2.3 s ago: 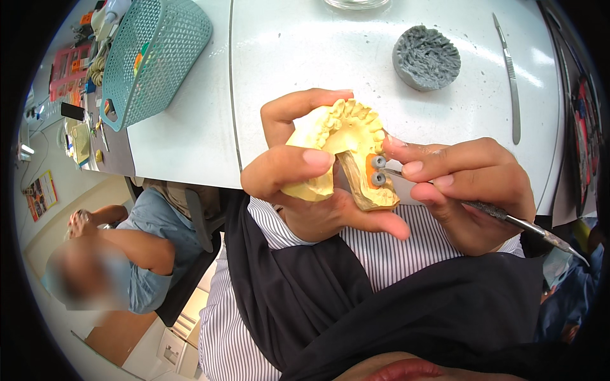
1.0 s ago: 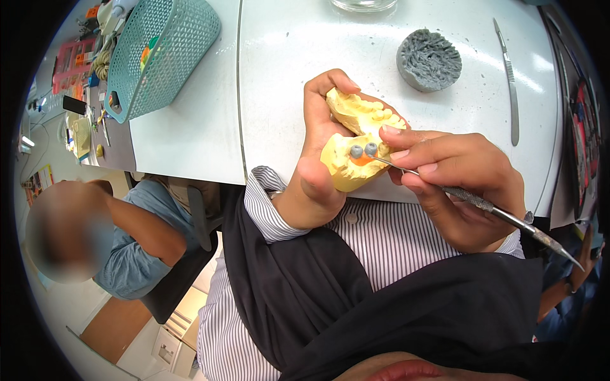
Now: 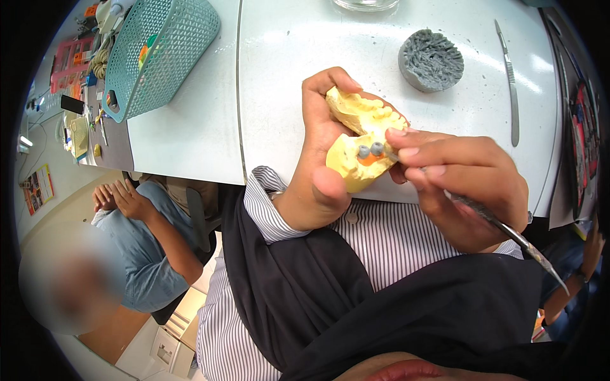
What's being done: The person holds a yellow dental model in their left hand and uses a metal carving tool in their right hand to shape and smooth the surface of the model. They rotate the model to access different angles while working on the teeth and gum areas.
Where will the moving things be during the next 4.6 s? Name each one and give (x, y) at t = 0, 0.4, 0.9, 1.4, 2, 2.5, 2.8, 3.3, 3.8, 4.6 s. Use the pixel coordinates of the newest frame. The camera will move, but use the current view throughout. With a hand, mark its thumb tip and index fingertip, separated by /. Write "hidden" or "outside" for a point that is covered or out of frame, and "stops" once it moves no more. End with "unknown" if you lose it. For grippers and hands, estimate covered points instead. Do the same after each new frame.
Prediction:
yellow dental model: (365, 139) (368, 140) (433, 202) (371, 141) (371, 140) (371, 139) (371, 138) (381, 160) (361, 138) (374, 164)
double-ended metal carving tool: (486, 213) (481, 224) (506, 279) (477, 232) (482, 226) (482, 228) (482, 228) (482, 251) (483, 209) (530, 201)
left hand: (308, 199)/(358, 79) (342, 243)/(337, 78) (398, 288)/(376, 100) (356, 266)/(337, 82) unknown
right hand: (416, 176)/(436, 174) (411, 190)/(436, 182) (454, 236)/(479, 233) (411, 197)/(434, 182) (416, 194)/(436, 181) (413, 193)/(433, 178) (413, 194)/(434, 180) (418, 213)/(439, 205) (388, 175)/(411, 156) (526, 213)/(516, 134)

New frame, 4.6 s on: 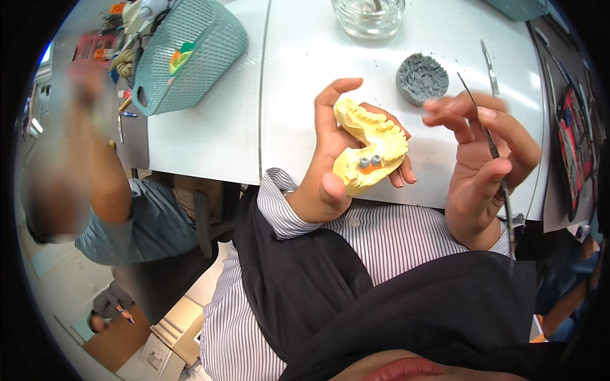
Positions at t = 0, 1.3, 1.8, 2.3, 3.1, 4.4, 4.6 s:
yellow dental model: (372, 146) (398, 127) (385, 142) (361, 172) (348, 132) stops
double-ended metal carving tool: (498, 164) (477, 197) (464, 202) (448, 208) (447, 125) (449, 190) (450, 189)
left hand: (310, 187)/(362, 80) (228, 276)/(227, 274) outside (319, 227)/(364, 99) (333, 165)/(350, 81) (333, 165)/(350, 86) (328, 163)/(351, 87)
right hand: (495, 172)/(479, 115) (409, 156)/(446, 164) (398, 169)/(443, 178) (390, 184)/(423, 182) (430, 125)/(424, 102) (396, 168)/(400, 161) (395, 167)/(400, 160)

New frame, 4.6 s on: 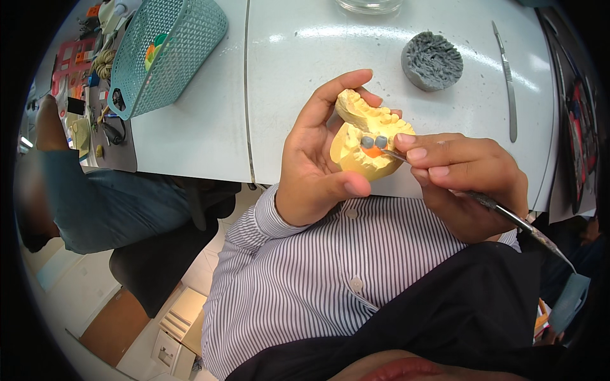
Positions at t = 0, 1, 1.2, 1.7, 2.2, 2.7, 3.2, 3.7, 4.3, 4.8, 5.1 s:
yellow dental model: (372, 135) (368, 135) (365, 132) (374, 135) (366, 131) (357, 127) (326, 141) (329, 157) (351, 168) (352, 166) (354, 161)
double-ended metal carving tool: (488, 202) (486, 197) (484, 186) (492, 193) (487, 196) (492, 152) (483, 135) (452, 187) (461, 189) (467, 187) (470, 179)
right hand: (423, 173)/(437, 171) (418, 170)/(432, 166) (415, 164)/(429, 159) (426, 170)/(442, 167) (420, 168)/(437, 163) (435, 134)/(454, 126) (433, 128)/(454, 116) (379, 174)/(393, 168) (392, 185)/(411, 180) (396, 180)/(419, 175) (396, 176)/(424, 170)

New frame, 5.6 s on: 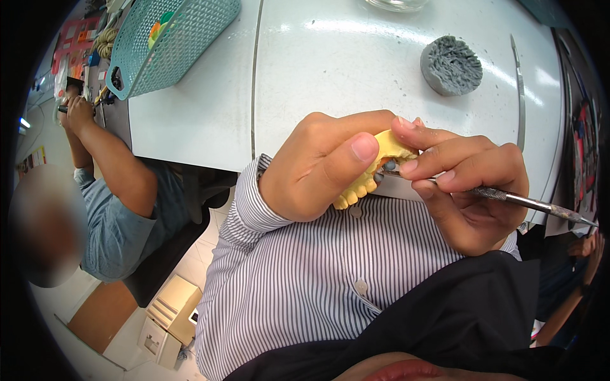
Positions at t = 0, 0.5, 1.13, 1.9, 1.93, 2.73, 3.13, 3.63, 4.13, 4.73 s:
yellow dental model: (376, 163) (375, 160) (376, 160) (371, 160) (370, 159) (391, 175) (377, 162) (380, 165) (382, 168) (390, 173)
double-ended metal carving tool: (493, 193) (494, 184) (496, 182) (499, 186) (497, 184) (513, 201) (501, 177) (495, 182) (501, 184) (508, 186)
left hand: (362, 127)/(411, 135) (362, 131)/(411, 132) (366, 129)/(411, 132) (359, 113)/(408, 137) (357, 112)/(408, 137) (384, 137)/(424, 154) (368, 123)/(413, 139) (375, 136)/(412, 135) (375, 138)/(416, 136) (387, 147)/(424, 140)
right hand: (420, 181)/(450, 180) (418, 184)/(453, 177) (419, 182)/(454, 178) (425, 178)/(455, 176) (423, 177)/(453, 175) (441, 192)/(475, 193) (427, 173)/(456, 172) (427, 179)/(457, 176) unknown

